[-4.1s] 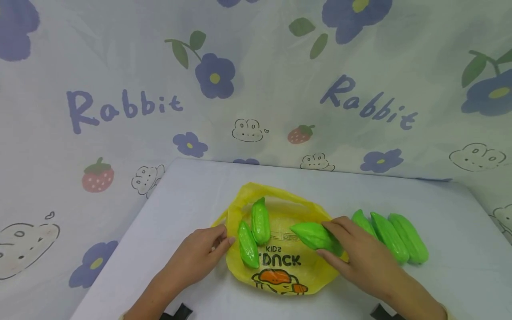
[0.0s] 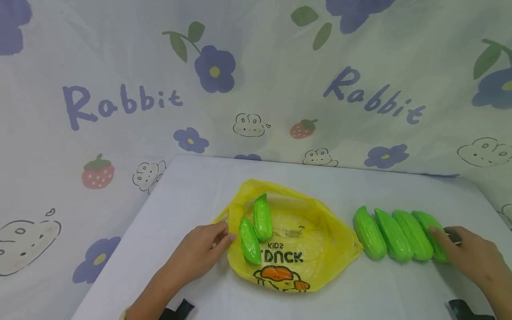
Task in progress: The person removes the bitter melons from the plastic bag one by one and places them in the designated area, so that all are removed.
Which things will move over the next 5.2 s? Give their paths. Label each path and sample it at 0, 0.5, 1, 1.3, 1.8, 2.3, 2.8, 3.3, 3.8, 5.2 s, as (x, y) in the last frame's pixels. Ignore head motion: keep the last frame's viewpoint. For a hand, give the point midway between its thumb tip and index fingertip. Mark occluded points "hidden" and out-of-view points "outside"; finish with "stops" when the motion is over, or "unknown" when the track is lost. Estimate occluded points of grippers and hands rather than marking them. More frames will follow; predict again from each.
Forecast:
green bitter melon: (262, 218) (262, 218) (262, 218) (262, 218) (262, 218) (262, 218) (264, 216) (264, 217) (264, 221) (273, 230)
right hand: (439, 234) (431, 224) (394, 217) (353, 224) (282, 237) (258, 236) (259, 236) (262, 233) (267, 237) (275, 245)

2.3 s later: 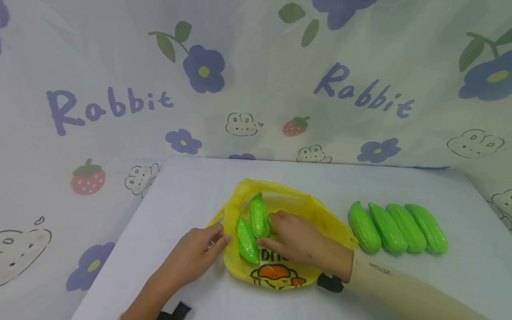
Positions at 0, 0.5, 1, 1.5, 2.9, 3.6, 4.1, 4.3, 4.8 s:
green bitter melon: (258, 216) (260, 215) (259, 216) (259, 220) (269, 229) (287, 225) (317, 222) (331, 220) (356, 220)
left hand: (219, 244) (220, 243) (221, 244) (218, 243) (215, 243) (212, 239) (210, 237) (209, 237) (206, 236)
right hand: (254, 235) (255, 236) (258, 232) (263, 236) (272, 244) (291, 238) (321, 237) (334, 235) (357, 235)

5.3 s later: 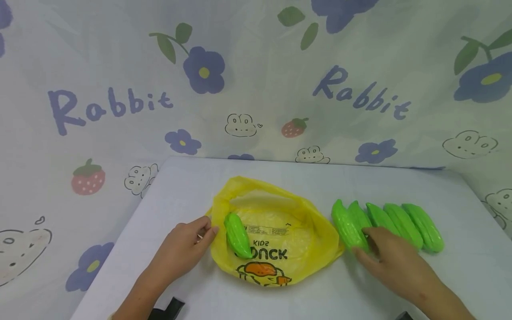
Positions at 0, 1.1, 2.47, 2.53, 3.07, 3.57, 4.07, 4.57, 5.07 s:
right hand: (351, 243) (346, 245) (296, 234) (287, 235) (245, 250) (240, 261) (243, 257) (245, 255) (247, 258)

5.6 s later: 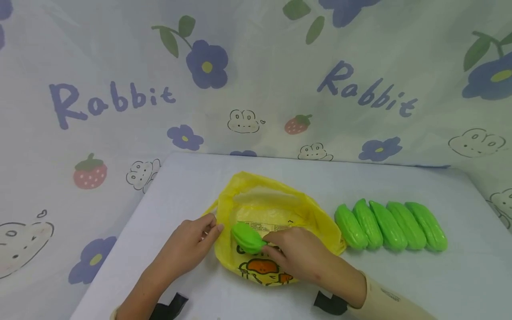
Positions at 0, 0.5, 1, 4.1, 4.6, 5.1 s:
green bitter melon: (249, 238) (260, 238) (273, 237) hidden hidden (452, 228)
right hand: (253, 251) (259, 241) (272, 239) unknown

